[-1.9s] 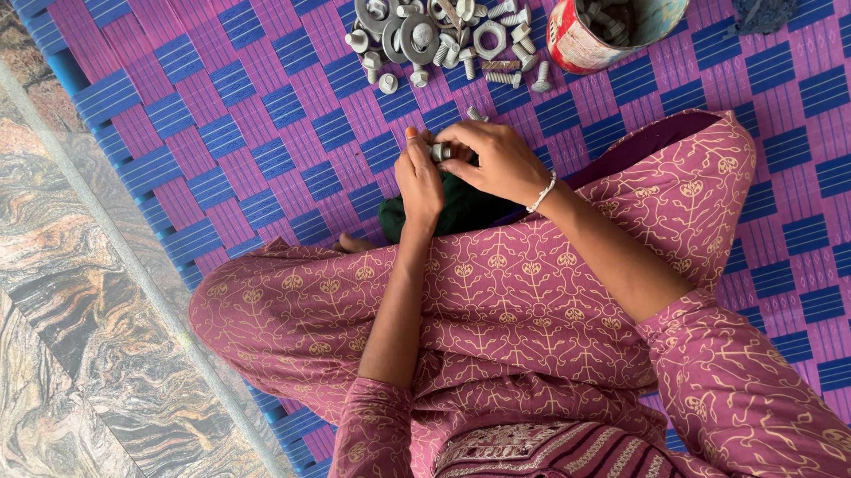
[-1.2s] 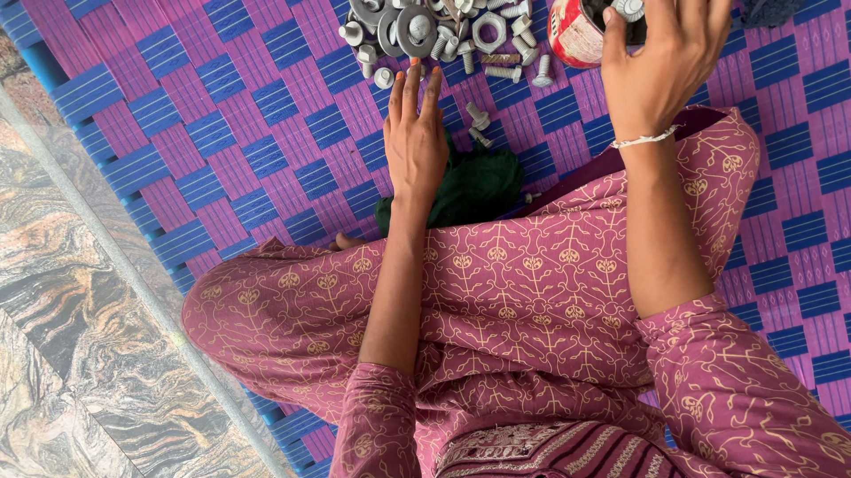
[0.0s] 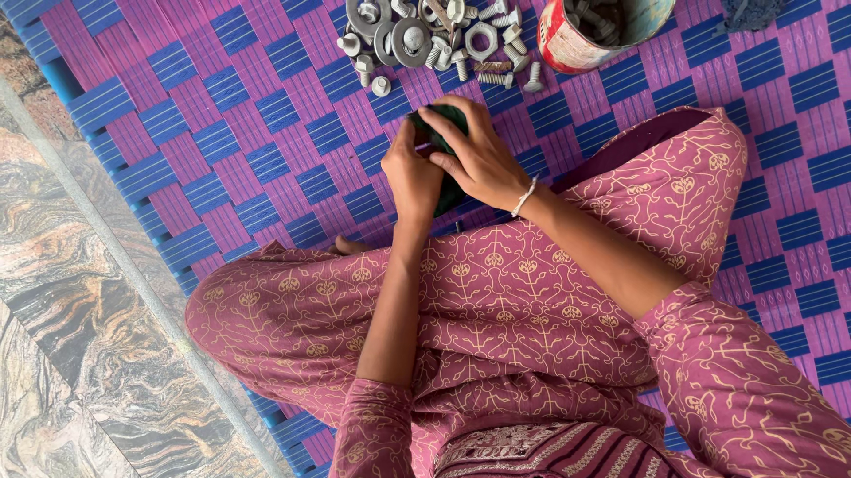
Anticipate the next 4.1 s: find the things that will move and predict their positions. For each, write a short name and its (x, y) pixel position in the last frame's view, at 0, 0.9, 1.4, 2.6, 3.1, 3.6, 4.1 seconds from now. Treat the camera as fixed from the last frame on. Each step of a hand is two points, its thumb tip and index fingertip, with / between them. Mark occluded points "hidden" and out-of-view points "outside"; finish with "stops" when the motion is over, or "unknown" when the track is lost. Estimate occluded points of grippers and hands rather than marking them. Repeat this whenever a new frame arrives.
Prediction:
dark green cloth: (443, 143) (444, 141) (473, 167) (474, 143) (447, 190) (461, 192) (461, 192)
silver bolt: hidden hidden (461, 138) (465, 137) (384, 129) (392, 140) (400, 134)
left hand: (429, 140)/(422, 117) (443, 143)/(435, 125) (468, 149)/(460, 128) (468, 148)/(457, 123) (402, 122)/(375, 121) (384, 115)/(393, 138) (380, 122)/(410, 125)
right hand: (433, 151)/(425, 109) (442, 140)/(453, 114) (474, 92)/(462, 108) (450, 107)/(464, 101) (420, 178)/(431, 166) (454, 93)/(435, 61) (454, 76)/(446, 48)

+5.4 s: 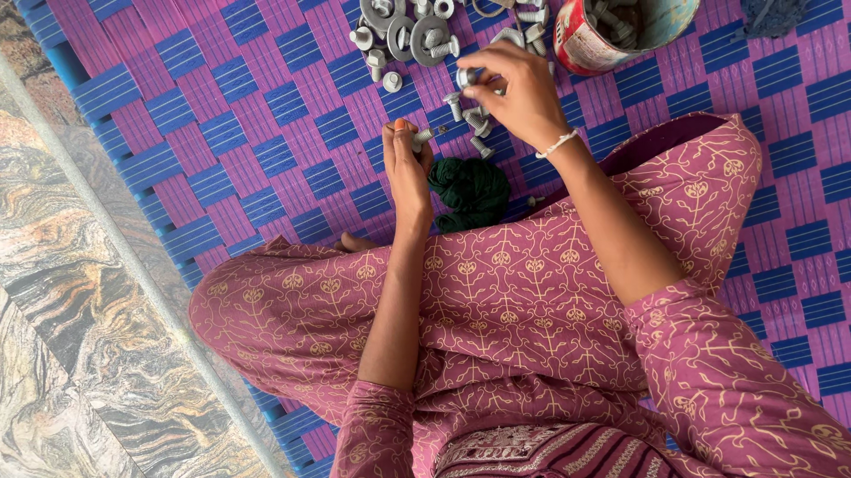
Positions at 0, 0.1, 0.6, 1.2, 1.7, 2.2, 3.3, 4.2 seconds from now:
silver bolt: (422, 138) (416, 135) (427, 144) (432, 146) stops
silver flange nut: (467, 77) (449, 111) (440, 136) (446, 141) stops
left hand: (397, 123)/(415, 134) (393, 124)/(410, 132) (400, 126)/(419, 134) (412, 128)/(428, 129) (414, 127)/(429, 130) (417, 127)/(432, 130) stops
right hand: (470, 89)/(468, 65) (458, 121)/(448, 99) (451, 143)/(437, 123) (451, 144)/(455, 123) (447, 161)/(453, 132) (445, 157)/(449, 136) (458, 160)/(471, 150) (451, 160)/(463, 146)

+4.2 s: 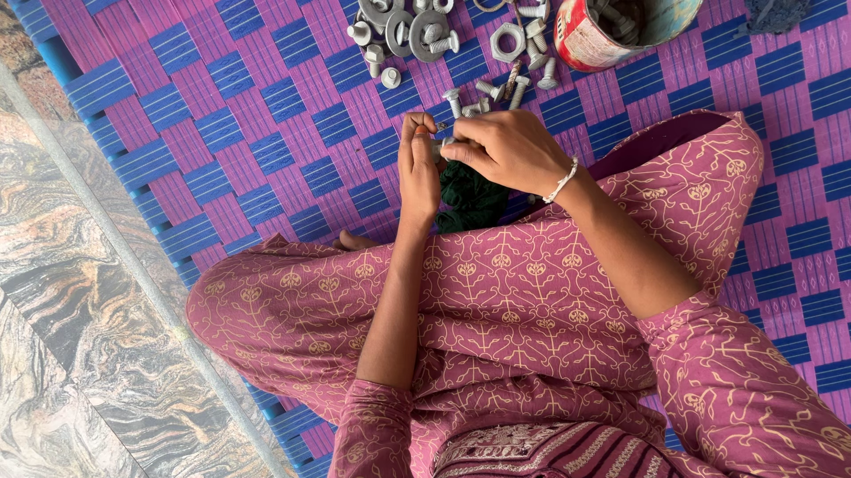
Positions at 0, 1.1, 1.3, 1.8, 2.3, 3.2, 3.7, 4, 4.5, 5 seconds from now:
right hand: (451, 158)/(462, 143) (444, 143)/(454, 145) (438, 160)/(440, 140) (445, 164)/(438, 135) (441, 140)/(461, 173) (439, 164)/(438, 134) (444, 131)/(465, 167) (435, 164)/(436, 134) (433, 150)/(455, 169) (440, 140)/(450, 147)

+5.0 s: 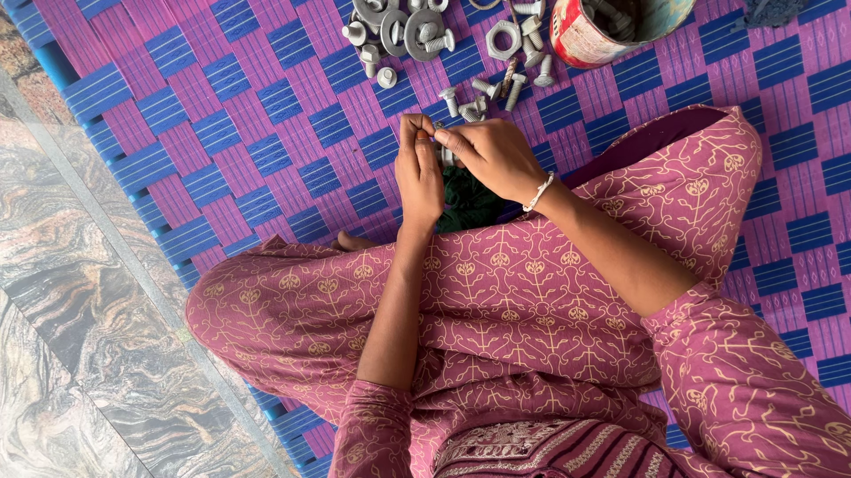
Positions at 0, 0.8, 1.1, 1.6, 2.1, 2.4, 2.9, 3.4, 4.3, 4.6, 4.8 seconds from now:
dark green cloth: (469, 202) (469, 202) (469, 202) (469, 202) (469, 202) (469, 202) (469, 202) (456, 195) (460, 145) (447, 147) (447, 147)
silver bolt: (439, 153) (429, 149) (426, 148) (424, 149) (437, 151) (494, 82) (604, 51) hidden hidden hidden hidden
silver flange nut: (447, 155) (439, 150) (436, 148) (435, 149) (444, 154) (478, 83) hidden hidden hidden hidden hidden
silver bolt: (449, 101) (449, 101) (449, 101) (449, 101) (449, 101) (449, 101) (449, 101) (425, 120) (417, 135) (401, 150) (411, 144)
left hand: (418, 133)/(432, 133) (411, 128)/(424, 129) (406, 131)/(421, 131) (405, 131)/(419, 132) (418, 131)/(426, 127) (424, 118)/(411, 98) (443, 129)/(446, 83) (425, 125)/(425, 113) (400, 117)/(409, 111) (375, 116)/(387, 136) (391, 116)/(391, 125)
right hand: (437, 141)/(447, 147) (437, 145)/(450, 152) (429, 161)/(444, 148) (434, 165)/(432, 137) (437, 137)/(448, 170) (479, 88)/(492, 79) (585, 24)/(590, 29) (468, 175)/(451, 161) (449, 104)/(455, 95) (462, 71)/(478, 37) (493, 58)/(499, 7)

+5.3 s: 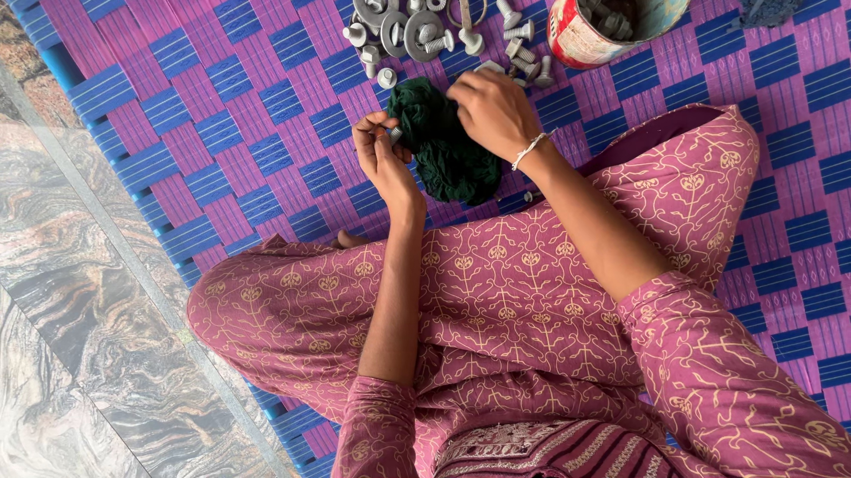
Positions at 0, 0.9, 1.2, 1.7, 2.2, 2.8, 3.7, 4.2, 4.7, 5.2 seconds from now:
silver bolt: (394, 135) (407, 140) (408, 143) (408, 145) (404, 140) (422, 156) (435, 137) (438, 140) (451, 145) (445, 140)
silver flange nut: hidden hidden hidden hidden hidden hidden (447, 129) (449, 136) (464, 142) (457, 136)
large hex nut: (489, 69) (457, 91) (457, 91) (457, 91) (457, 91) (457, 91) hidden hidden hidden hidden
large grey washer: (424, 36) (424, 36) (424, 36) (414, 44) hidden hidden (460, 97) stops
left hand: (378, 130)/(383, 117) (390, 136)/(399, 116) (395, 122)/(403, 117) (397, 119)/(405, 115) (387, 123)/(387, 110) (403, 126)/(412, 130) (417, 126)/(431, 135) (417, 124)/(432, 134) (432, 126)/(441, 135) (426, 124)/(439, 132)
right hand: (464, 106)/(454, 97) (480, 2)/outside outside (430, 14)/outside (432, 53)/(440, 49) (440, 32)/(437, 12) (454, 141)/(455, 114) (457, 143)/(446, 124) (459, 128)/(475, 145) (465, 142)/(474, 142)

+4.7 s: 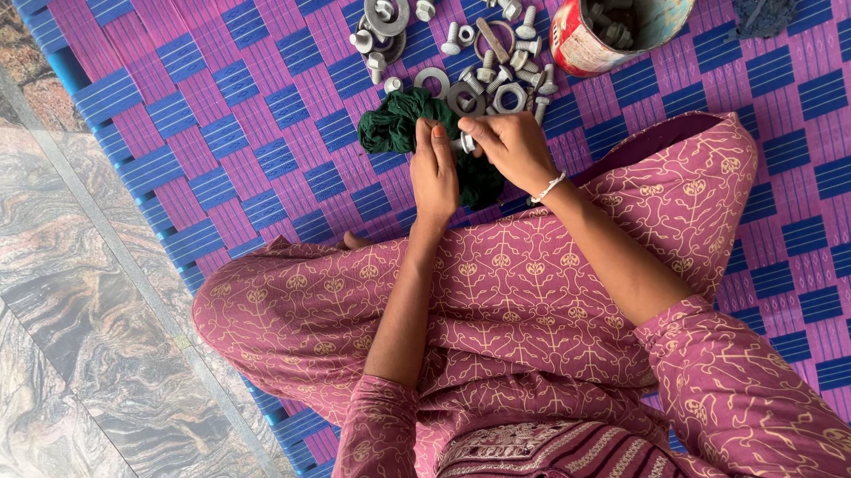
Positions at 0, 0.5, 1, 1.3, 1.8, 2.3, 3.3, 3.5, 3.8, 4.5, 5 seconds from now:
left hand: (436, 126)/(445, 136) (430, 124)/(443, 132) (438, 126)/(452, 135) (431, 125)/(446, 134) (430, 123)/(444, 134) (431, 124)/(445, 133) (433, 126)/(445, 129) (436, 125)/(448, 128) (433, 126)/(444, 127) (421, 116)/(448, 157) (439, 132)/(455, 159)
right hand: (463, 128)/(479, 145) (469, 142)/(478, 142) (471, 134)/(484, 146) (467, 152)/(465, 133) (464, 153)/(468, 128) (463, 155)/(461, 131) (458, 149)/(466, 139) (467, 147)/(481, 142) (459, 155)/(461, 137) (459, 155)/(454, 130) (460, 139)/(471, 142)

